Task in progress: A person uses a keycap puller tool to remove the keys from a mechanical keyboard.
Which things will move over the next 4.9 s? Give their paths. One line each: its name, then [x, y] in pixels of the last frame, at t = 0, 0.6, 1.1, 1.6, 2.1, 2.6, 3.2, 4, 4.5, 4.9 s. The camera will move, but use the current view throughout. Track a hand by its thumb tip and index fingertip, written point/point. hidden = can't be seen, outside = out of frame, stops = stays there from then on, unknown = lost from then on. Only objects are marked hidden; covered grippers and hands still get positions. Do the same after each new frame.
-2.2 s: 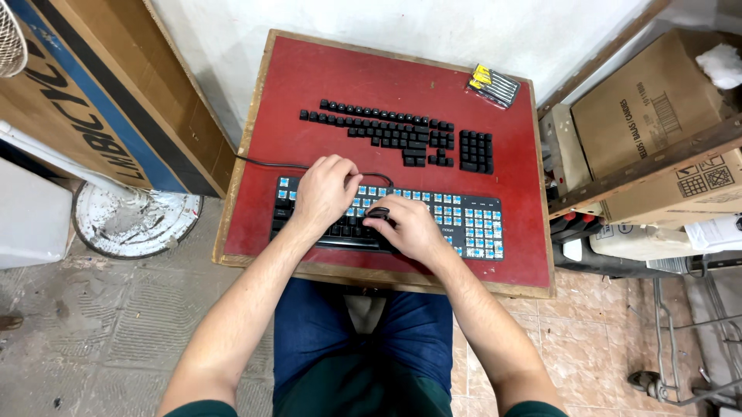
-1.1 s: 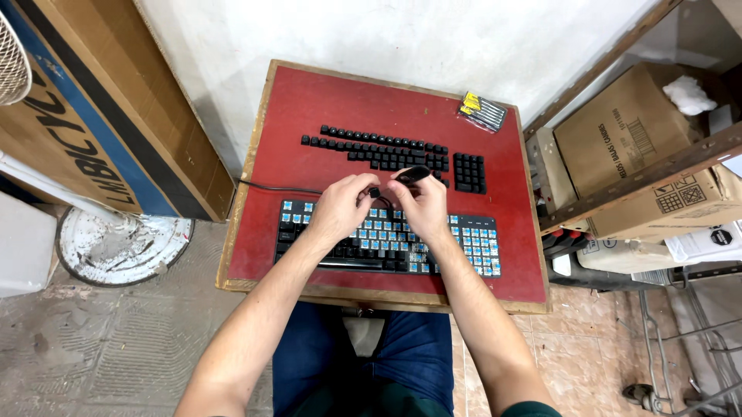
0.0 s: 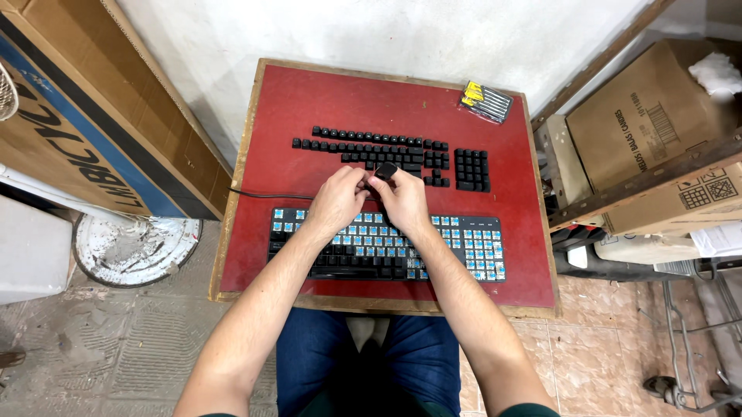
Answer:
black wire keycap puller: [384, 173] [405, 165] [422, 162] [423, 163] [358, 239] [357, 240] [379, 168] [374, 171] [376, 171] [402, 163]
black keycap: [368, 188] [369, 195] [364, 181] [358, 167] stops
left hand: [366, 196]/[367, 183] [360, 199]/[363, 185] [365, 189]/[361, 178] [356, 171]/[356, 168] [344, 197]/[341, 195] [344, 200]/[341, 199] [356, 190]/[353, 177] [355, 189]/[352, 185] [357, 191]/[352, 188] [352, 184]/[352, 182]
right hand: [371, 178]/[376, 180] [389, 168]/[389, 167] [408, 161]/[406, 166] [405, 163]/[403, 168] [347, 244]/[347, 240] [343, 246]/[347, 243] [360, 175]/[363, 171] [361, 175]/[367, 178] [367, 174]/[370, 178] [388, 166]/[389, 175]

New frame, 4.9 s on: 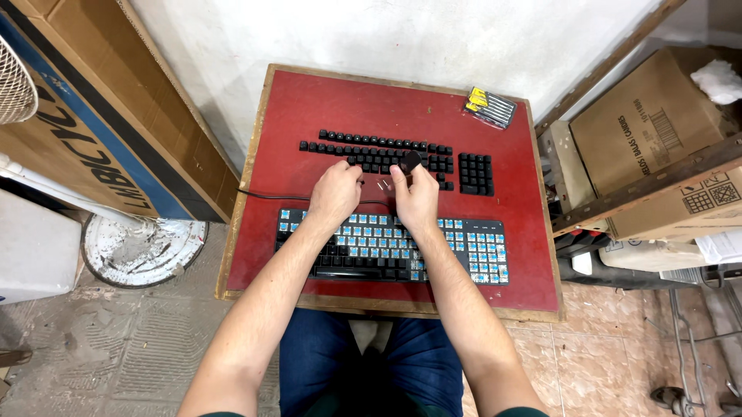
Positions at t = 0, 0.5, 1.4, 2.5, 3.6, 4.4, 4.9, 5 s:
black wire keycap puller: [408, 163] [409, 162] [354, 236] [382, 157] [375, 166] stops
blue keyboard switch: hidden hidden hidden [348, 187] [340, 230] [341, 246] stops
left hand: [358, 184]/[358, 182] [351, 172]/[353, 172] [337, 198]/[335, 197] [349, 198]/[350, 184] [348, 236]/[349, 230] [347, 245]/[341, 248] [345, 247]/[341, 248] [348, 229]/[346, 226]
right hand: [394, 165]/[395, 174] [394, 166]/[393, 174] [342, 244]/[341, 240] [364, 164]/[366, 170] [360, 183]/[373, 185] [358, 181]/[372, 184] [356, 185]/[369, 184] [354, 189]/[369, 186]

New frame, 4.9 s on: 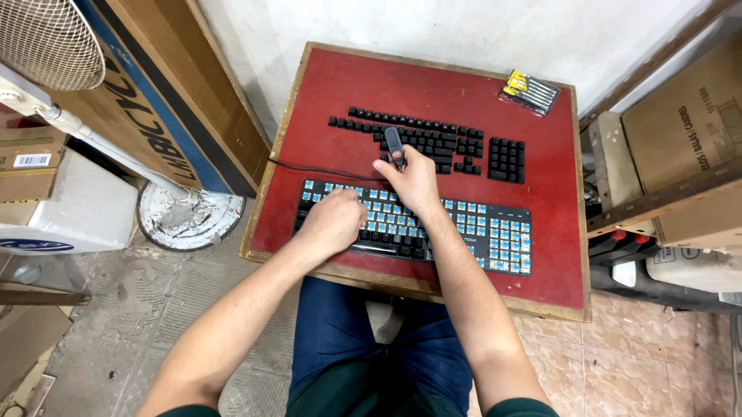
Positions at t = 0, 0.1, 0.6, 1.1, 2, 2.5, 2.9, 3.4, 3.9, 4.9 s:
black wire keycap puller: [395, 147] [395, 149] [394, 150] [382, 159] [416, 139] [383, 152] [353, 194] [402, 156] [392, 143] [387, 152]
black keycap: hidden hidden hidden [374, 172] [374, 147] stops
blue keyboard switch: hidden hidden hidden hidden hidden hidden hidden [364, 181] [358, 168] [351, 167]
left hand: [362, 224]/[357, 225] [365, 206]/[363, 203] [385, 174]/[386, 162] [374, 178]/[374, 172] [372, 149]/[375, 145] [359, 163]/[359, 159] [349, 164]/[349, 162] [354, 179]/[358, 162] [358, 173]/[360, 159] [354, 173]/[355, 161]
right hand: [377, 164]/[391, 164] [375, 167]/[390, 166] [379, 166]/[390, 167] [380, 175]/[385, 175] [405, 149]/[407, 158] [367, 169]/[368, 178] [342, 205]/[346, 206] [380, 158]/[376, 164] [386, 154]/[382, 163] [376, 164]/[384, 173]

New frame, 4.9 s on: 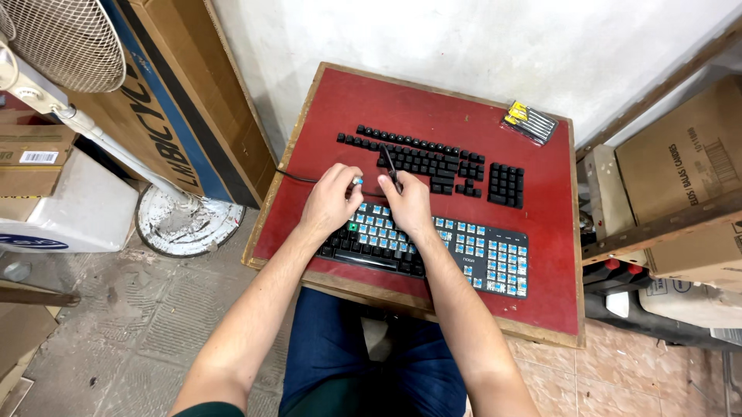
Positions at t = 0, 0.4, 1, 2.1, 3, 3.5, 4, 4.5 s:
black wire keycap puller: [392, 168] [384, 171] [382, 172] [408, 153] [411, 150] [401, 164] [368, 204] [363, 204]
black keycap: hidden hidden hidden [366, 161] [373, 157] [382, 162] stops
blue keyboard switch: [357, 181] [349, 215] [352, 225] stops
left hand: [359, 186]/[361, 175] [350, 222]/[353, 216] [352, 226]/[348, 226] [367, 168]/[368, 157] [372, 157]/[373, 154] [361, 171]/[360, 168] [344, 181]/[344, 180] [345, 180]/[345, 179]
right hand: [381, 179]/[388, 189] [377, 181]/[383, 188] [375, 182]/[381, 190] [406, 162]/[398, 177] [409, 162]/[398, 176] [382, 175]/[377, 174] [347, 211]/[347, 212] [346, 213]/[344, 211]

